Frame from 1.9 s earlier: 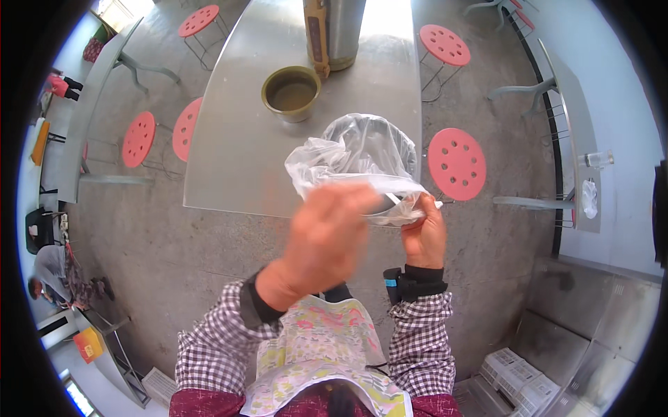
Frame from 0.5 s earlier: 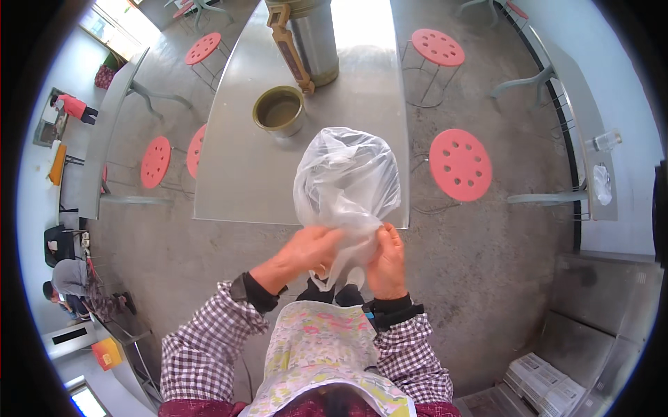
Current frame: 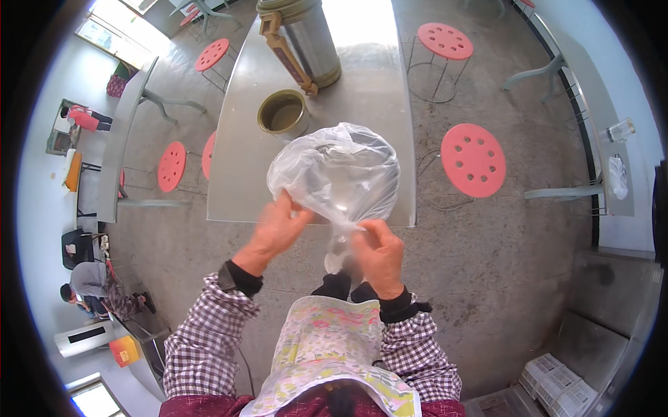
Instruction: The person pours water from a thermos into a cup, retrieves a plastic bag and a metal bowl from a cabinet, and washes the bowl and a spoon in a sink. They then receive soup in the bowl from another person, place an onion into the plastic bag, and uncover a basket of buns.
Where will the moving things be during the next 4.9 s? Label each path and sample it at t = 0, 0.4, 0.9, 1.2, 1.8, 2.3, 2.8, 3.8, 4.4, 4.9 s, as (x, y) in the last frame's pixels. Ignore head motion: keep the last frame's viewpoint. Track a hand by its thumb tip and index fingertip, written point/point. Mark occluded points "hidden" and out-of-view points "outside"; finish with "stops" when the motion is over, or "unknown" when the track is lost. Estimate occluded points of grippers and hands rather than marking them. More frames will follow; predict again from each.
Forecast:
translucent white plastic bag: (334, 175) (344, 172) (336, 175) (341, 175) (351, 171) (332, 190) (366, 174) (331, 125) (318, 122) hidden
stainless steel bowl: (351, 175) (351, 175) (351, 175) (351, 175) (328, 189) (307, 218) (265, 209) (208, 308) (225, 332) (233, 385)
metal spoon: (341, 203) (341, 203) (341, 203) (341, 203) (333, 212) (293, 239) (253, 219) (191, 293) (210, 319) (216, 407)
left hand: (310, 208)/(297, 189) (284, 173)/(272, 155) (242, 234)/(243, 225) (313, 214)/(316, 210) (305, 204)/(309, 204) (288, 225)/(296, 217) (258, 233)/(268, 233) (238, 324)/(243, 318) (255, 344)/(258, 338) (264, 376)/(266, 371)
right hand: (355, 231)/(357, 225) (401, 204)/(399, 202) (401, 187)/(404, 181) (405, 184)/(402, 186) (414, 175)/(407, 178) (343, 168)/(348, 148) (403, 111)/(398, 116) (362, 86)/(365, 71) (344, 147)/(342, 138) (227, 354)/(214, 340)

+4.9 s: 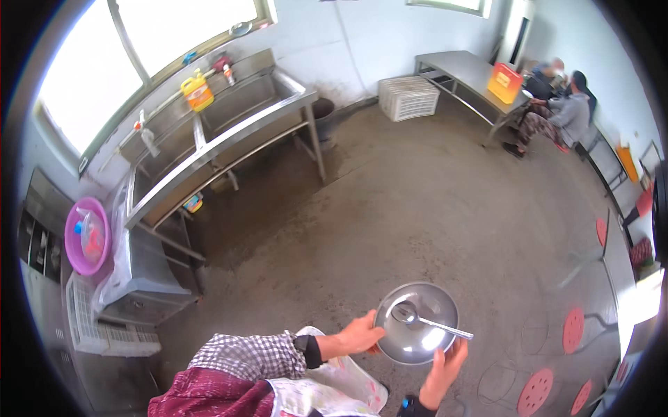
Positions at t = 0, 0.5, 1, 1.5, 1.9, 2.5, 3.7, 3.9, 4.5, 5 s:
stainless steel bowl: (416, 323) (307, 190) (276, 111) (249, 103) (245, 117) (240, 125) (257, 116) (257, 120) (244, 108) (246, 116)
metal spoon: (430, 323) (321, 179) (289, 107) (255, 101) (251, 113) (252, 124) (249, 112) (247, 110) (239, 104) (248, 105)
left hand: (383, 327)/(382, 319) (287, 211)/(287, 207) (233, 107)/(230, 104) (229, 84)/(227, 82) (233, 81)/(229, 78) (232, 129)/(227, 133) (245, 119)/(244, 124) (245, 118)/(245, 124) (240, 114)/(242, 110) (233, 119)/(233, 124)
right hand: (444, 350)/(465, 337) (343, 174)/(358, 167) (295, 104)/(295, 109) (262, 96)/(266, 102) (257, 107)/(259, 113) (252, 121)/(254, 128) (251, 112)/(251, 120) (261, 113)/(260, 120) (251, 104)/(247, 98) (256, 114)/(255, 119)

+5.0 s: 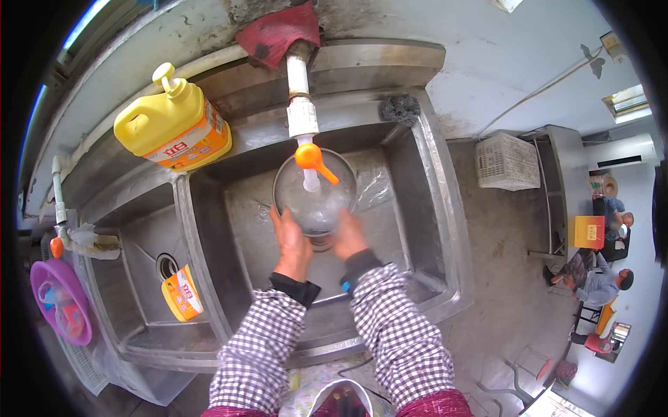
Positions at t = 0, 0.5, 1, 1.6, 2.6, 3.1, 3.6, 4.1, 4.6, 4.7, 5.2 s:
stainless steel bowl: (315, 194) (319, 225) (315, 228) (295, 217) (417, 169) (386, 229) (382, 180) (549, 297) (497, 385) (503, 393) (548, 353)
metal spoon: (335, 207) (349, 193) (368, 205) hidden (477, 188) (457, 168) (432, 144) (551, 312) (503, 402) (495, 412) (540, 367)
orange faucet handle: (313, 161) (313, 161) (313, 161) (311, 157) (292, 147) (283, 142) (185, 121) hidden hidden hidden hidden
left hand: (285, 204)/(279, 193) (300, 206)/(302, 194) (286, 223)/(280, 218) (310, 200)/(314, 151) (264, 127)/(282, 101) (308, 146)/(270, 107) (182, 101)/(190, 87) unknown
right hand: (340, 206)/(331, 203) (350, 206)/(349, 201) (345, 214)/(345, 210) (310, 198)/(310, 195) (456, 186)/(454, 177) (430, 206)/(431, 208) (428, 177)/(427, 179) (544, 315)/(541, 313) (494, 396)/(489, 397) (500, 400)/(496, 399) (545, 358)/(544, 357)

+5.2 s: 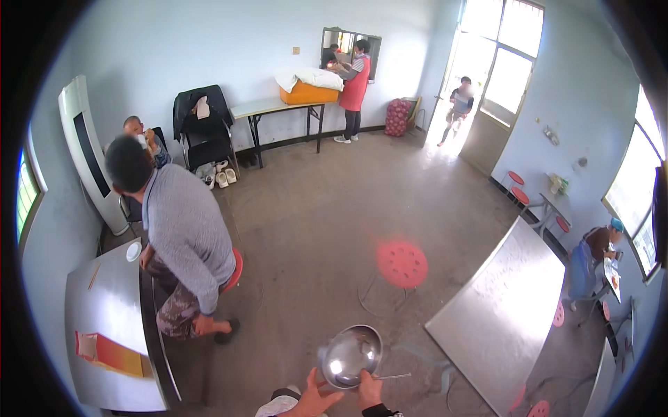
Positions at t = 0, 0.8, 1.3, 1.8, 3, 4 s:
stainless steel bowl: (352, 357) (352, 178) (353, 133) (387, 114) (370, 76) (359, 68)
metal spoon: (386, 377) (402, 173) (397, 138) (411, 113) (394, 100) (384, 104)
left hand: (336, 390)/(326, 373) (345, 183)/(347, 184) (351, 135)/(352, 137) (383, 114)/(381, 116) (372, 81)/(374, 80) (362, 72)/(362, 71)
right hand: (363, 372)/(361, 371) (399, 168)/(399, 168) (398, 135)/(397, 136) (411, 110)/(410, 113) (395, 98)/(393, 101) (384, 102)/(384, 104)

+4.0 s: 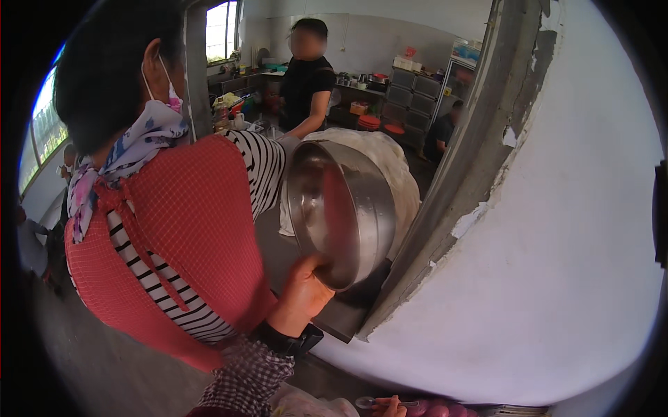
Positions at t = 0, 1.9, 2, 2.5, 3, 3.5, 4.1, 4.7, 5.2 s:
metal spoon: (384, 403) (349, 332) (343, 329) (259, 292) (197, 230) (183, 218) (189, 204) (185, 217) (186, 218)
left hand: (324, 250)/(338, 245) (316, 325)/(321, 328) (315, 333)/(320, 334) (249, 279)/(267, 278) (201, 222)/(211, 215) (190, 214)/(196, 213) (193, 202)/(200, 208) (194, 219)/(200, 222) (198, 220)/(203, 224)
right hand: (398, 400)/(381, 404) (356, 329)/(344, 334) (352, 324)/(340, 327) (273, 286)/(268, 289) (210, 245)/(209, 244) (246, 191)/(247, 190) (267, 174)/(270, 170) (288, 156)/(290, 154) (293, 154)/(296, 155)

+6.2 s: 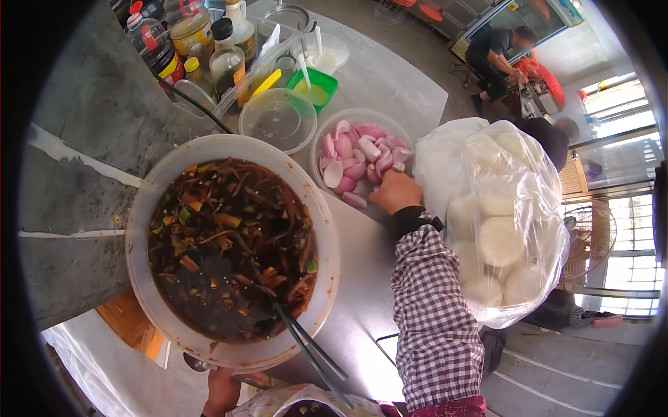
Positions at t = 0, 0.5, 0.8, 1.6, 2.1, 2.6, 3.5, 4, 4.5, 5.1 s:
metal spoon: (222, 373) (222, 372) (222, 370) (223, 368) (226, 382) (261, 409) (217, 388) (226, 388) (226, 389) hidden
piece of red onion: hidden hidden hidden (377, 168) (440, 231) (243, 399) (238, 389) (235, 385) (240, 385) hidden
left hand: (240, 362)/(251, 362) (234, 362)/(243, 361) (238, 364)/(247, 359) (240, 364)/(250, 363) (235, 370)/(244, 360) (224, 388)/(223, 363) (221, 382)/(231, 375) (211, 373)/(226, 374) (226, 384)/(235, 378) (224, 377)/(229, 374)
right hand: (378, 192)/(386, 182) (392, 172)/(398, 166) (395, 165)/(394, 158) (371, 172)/(379, 164) (450, 252)/(445, 211) (251, 405)/(240, 397) outside/(220, 411) outside (531, 85)/(496, 66) (458, 22)/(445, 35)

